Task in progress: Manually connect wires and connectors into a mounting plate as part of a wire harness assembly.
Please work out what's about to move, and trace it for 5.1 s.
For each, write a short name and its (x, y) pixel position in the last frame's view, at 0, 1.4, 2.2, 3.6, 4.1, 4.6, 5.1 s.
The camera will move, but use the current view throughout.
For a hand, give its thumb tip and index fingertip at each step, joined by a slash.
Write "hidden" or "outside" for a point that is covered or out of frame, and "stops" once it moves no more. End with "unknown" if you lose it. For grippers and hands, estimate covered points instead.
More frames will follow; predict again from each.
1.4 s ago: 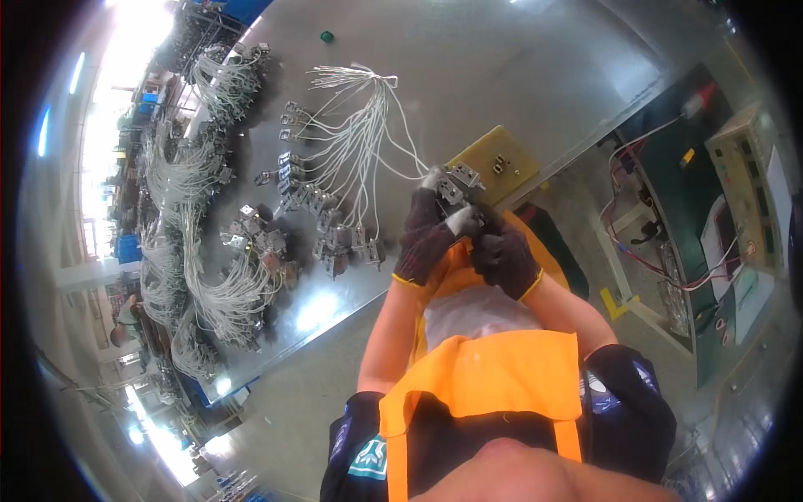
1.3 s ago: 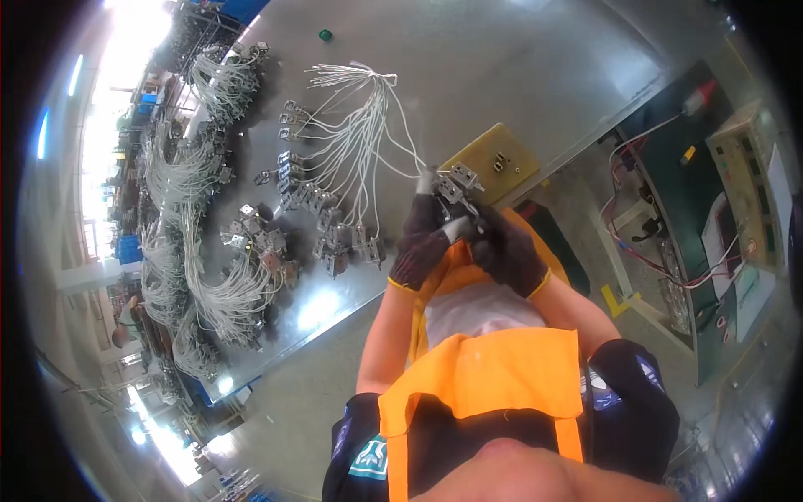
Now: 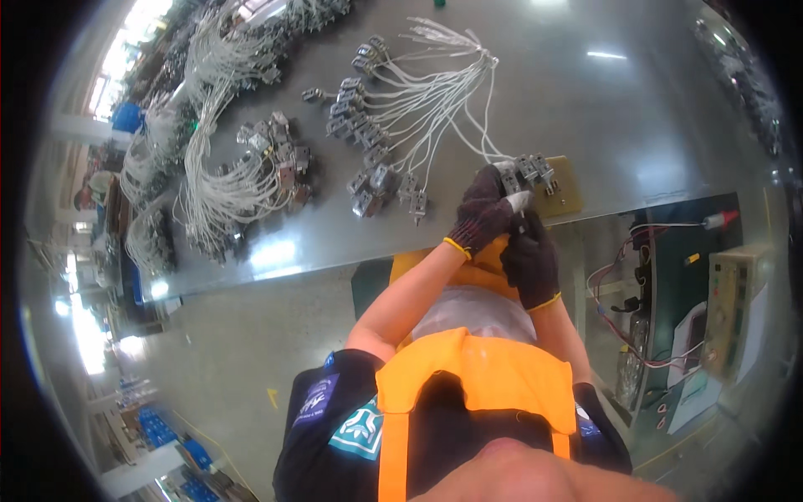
tied bundle of white wires with metal connectors: (427, 119) (456, 118) (447, 117) (466, 120) stops
left hand: (524, 194)/(511, 169) (496, 205)/(496, 173) (512, 211)/(511, 182) (500, 202)/(498, 167) (508, 201)/(501, 173) (515, 199)/(499, 174) (507, 204)/(502, 166)
right hand: (525, 228)/(520, 214) (456, 278)/(445, 266) (523, 229)/(518, 221) (549, 208)/(547, 191) (515, 232)/(513, 217) (517, 224)/(511, 211) (539, 228)/(529, 219)

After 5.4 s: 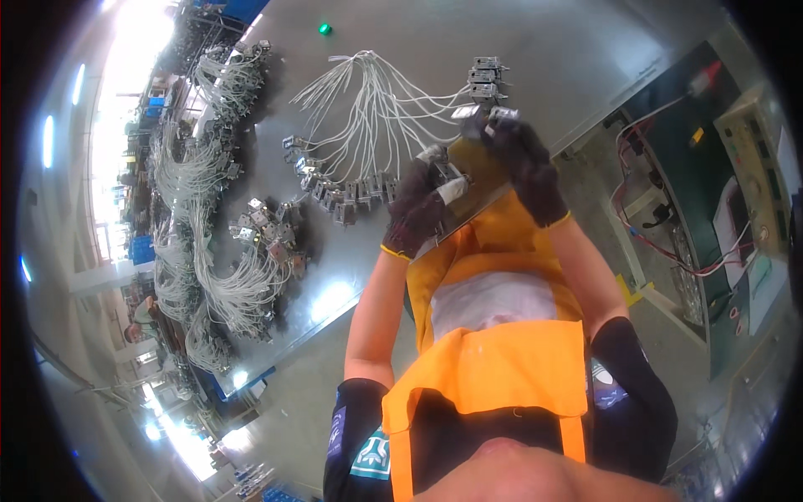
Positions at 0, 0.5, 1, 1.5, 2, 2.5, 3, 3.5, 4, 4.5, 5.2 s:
tied bundle of white wires with metal connectors: (385, 132) (388, 133) (380, 135) (383, 135) (380, 138) (374, 127) (371, 127) (366, 129) (366, 128) (378, 129) (366, 131)
small metal hand tool: (496, 189) (490, 189) (478, 192) (480, 190) (471, 175) (486, 144) (488, 189) (476, 195) (490, 182) (493, 192) (477, 216)
left hand: (459, 184)/(444, 152) (471, 180)/(462, 150) (467, 169)/(460, 148) (469, 173)/(458, 152) (455, 233)/(443, 193) (463, 189)/(436, 164) (480, 188)/(460, 160) (476, 173)/(456, 158) (456, 189)/(430, 152) (476, 177)/(464, 150) (455, 199)/(408, 159)
right hand: (500, 155)/(492, 142) (493, 203)/(487, 193) (488, 196)/(481, 189) (485, 199)/(476, 193) (485, 175)/(472, 170) (493, 145)/(487, 131) (485, 200)/(481, 182) (478, 205)/(467, 196) (491, 200)/(477, 192) (484, 205)/(479, 192) (484, 210)/(466, 210)

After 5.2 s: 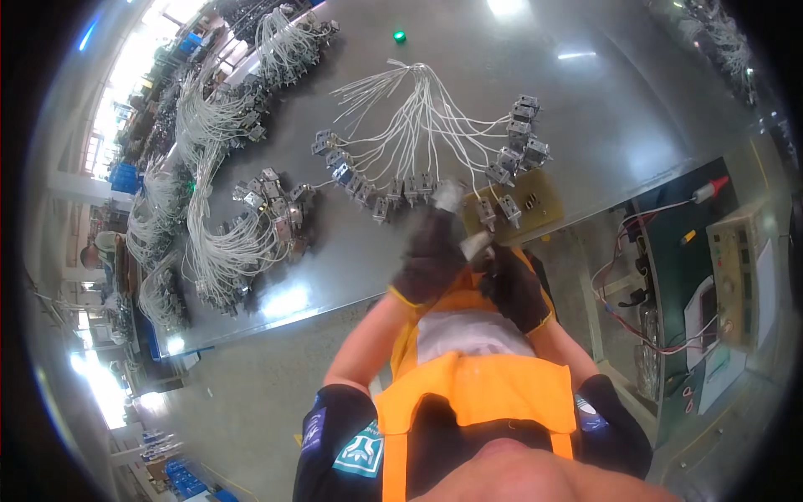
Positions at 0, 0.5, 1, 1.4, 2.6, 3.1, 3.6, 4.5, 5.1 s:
tied bundle of white wires with metal connectors: (424, 143) (442, 135) (472, 154) (468, 155) (444, 156) (457, 163) (463, 163) stops
small metal hand tool: (491, 255) (497, 254) (503, 253) (509, 252) (497, 246) (516, 238) (514, 239) (511, 242) (505, 232)
left hand: (480, 234)/(455, 184) (464, 197)/(455, 160) (488, 228)/(473, 192) (493, 233)/(474, 198) (479, 224)/(474, 193) (488, 225)/(478, 189) (502, 217)/(487, 192) (490, 223)/(481, 194) (499, 215)/(494, 197)
right hand: (498, 251)/(482, 247) (508, 201)/(502, 189) (564, 201)/(553, 195) (514, 261)/(509, 251) (515, 245)/(506, 233) (523, 241)/(516, 231) (497, 247)/(495, 230) (515, 246)/(513, 233) (497, 243)/(496, 232)

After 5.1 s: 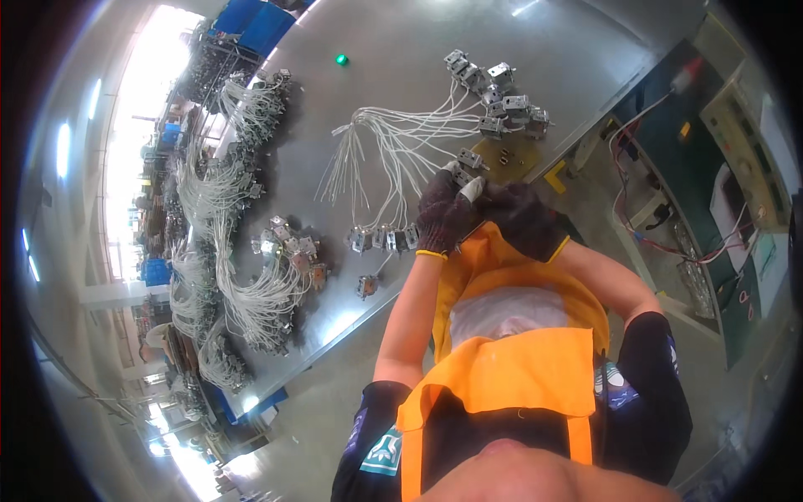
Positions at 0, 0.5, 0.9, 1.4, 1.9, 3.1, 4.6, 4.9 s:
small metal hand tool: (487, 196) (497, 180) (501, 208) hidden hidden (477, 214) (478, 146) (507, 197)
left hand: (477, 183)/(469, 168) (469, 197)/(454, 169) (477, 192)/(456, 159) (479, 187)/(459, 159) (478, 183)/(467, 164) (455, 243)/(432, 212) (459, 226)/(445, 194) (474, 198)/(449, 173)
right hand: (484, 209)/(478, 199) (500, 186)/(490, 179) (513, 206)/(502, 201) (494, 210)/(490, 197) (492, 210)/(480, 205) (488, 227)/(480, 211) (487, 154)/(478, 152) (521, 194)/(509, 191)

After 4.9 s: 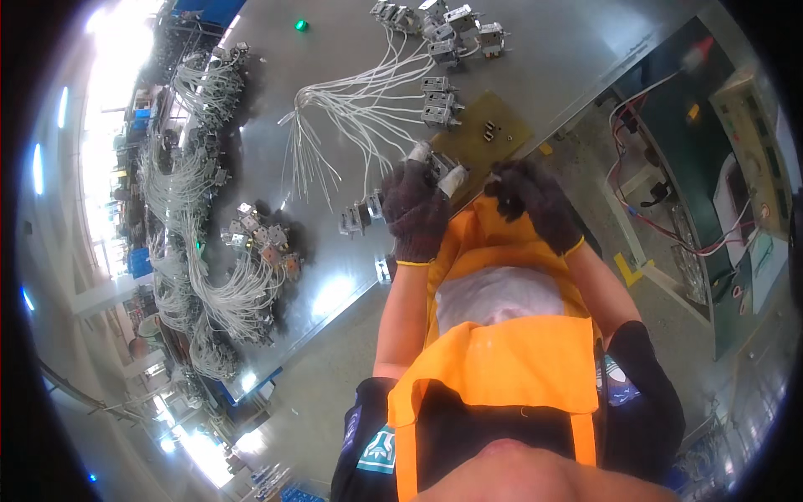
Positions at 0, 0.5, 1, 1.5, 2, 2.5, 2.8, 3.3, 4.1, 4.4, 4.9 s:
small metal hand tool: (494, 177) (484, 177) (474, 177) (507, 125) (487, 144) (479, 184) (482, 166) (488, 136) (474, 177) (474, 177) hidden
left hand: (456, 178)/(427, 150) (453, 166)/(433, 147) (467, 163)/(446, 151) (447, 185)/(433, 149) (448, 174)/(424, 143) (465, 160)/(437, 139) (465, 165)/(441, 145) (454, 176)/(423, 150) (455, 166)/(443, 141) (465, 162)/(450, 139) (451, 175)/(437, 156)
right hand: (511, 174)/(497, 169) (480, 191)/(471, 173) (477, 194)/(459, 181) (520, 132)/(497, 129) (491, 164)/(484, 157) (474, 190)/(467, 178) (474, 188)/(469, 189) (492, 157)/(489, 140) (482, 189)/(474, 172) (472, 193)/(462, 182) (463, 207)/(451, 203)

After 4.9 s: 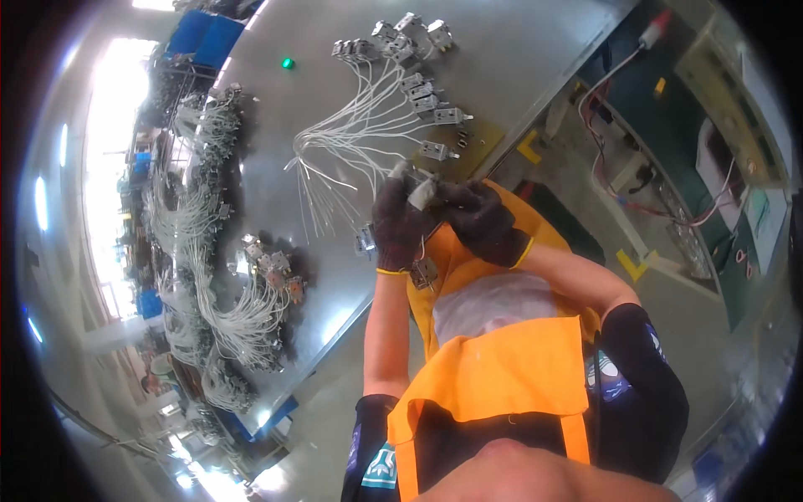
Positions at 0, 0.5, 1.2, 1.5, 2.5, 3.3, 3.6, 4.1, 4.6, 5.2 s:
small metal hand tool: hidden hidden (463, 178) (462, 182) (458, 194) (450, 161) (447, 148) (454, 198) (452, 189) (448, 201)
left hand: (433, 185)/(420, 170) (441, 170)/(430, 160) (436, 184)/(411, 161) (440, 182)/(413, 155) (431, 203)/(394, 171) (419, 198)/(403, 176) (426, 195)/(406, 163) (431, 187)/(413, 164) (441, 173)/(420, 159) (431, 205)/(397, 176)
right hand: (448, 214)/(435, 210) (455, 200)/(440, 192) (476, 183)/(468, 167) (458, 204)/(451, 183) (465, 210)/(454, 187) (440, 202)/(425, 200) (461, 143)/(448, 139) (462, 198)/(453, 188) (455, 200)/(446, 195) (460, 197)/(447, 197)

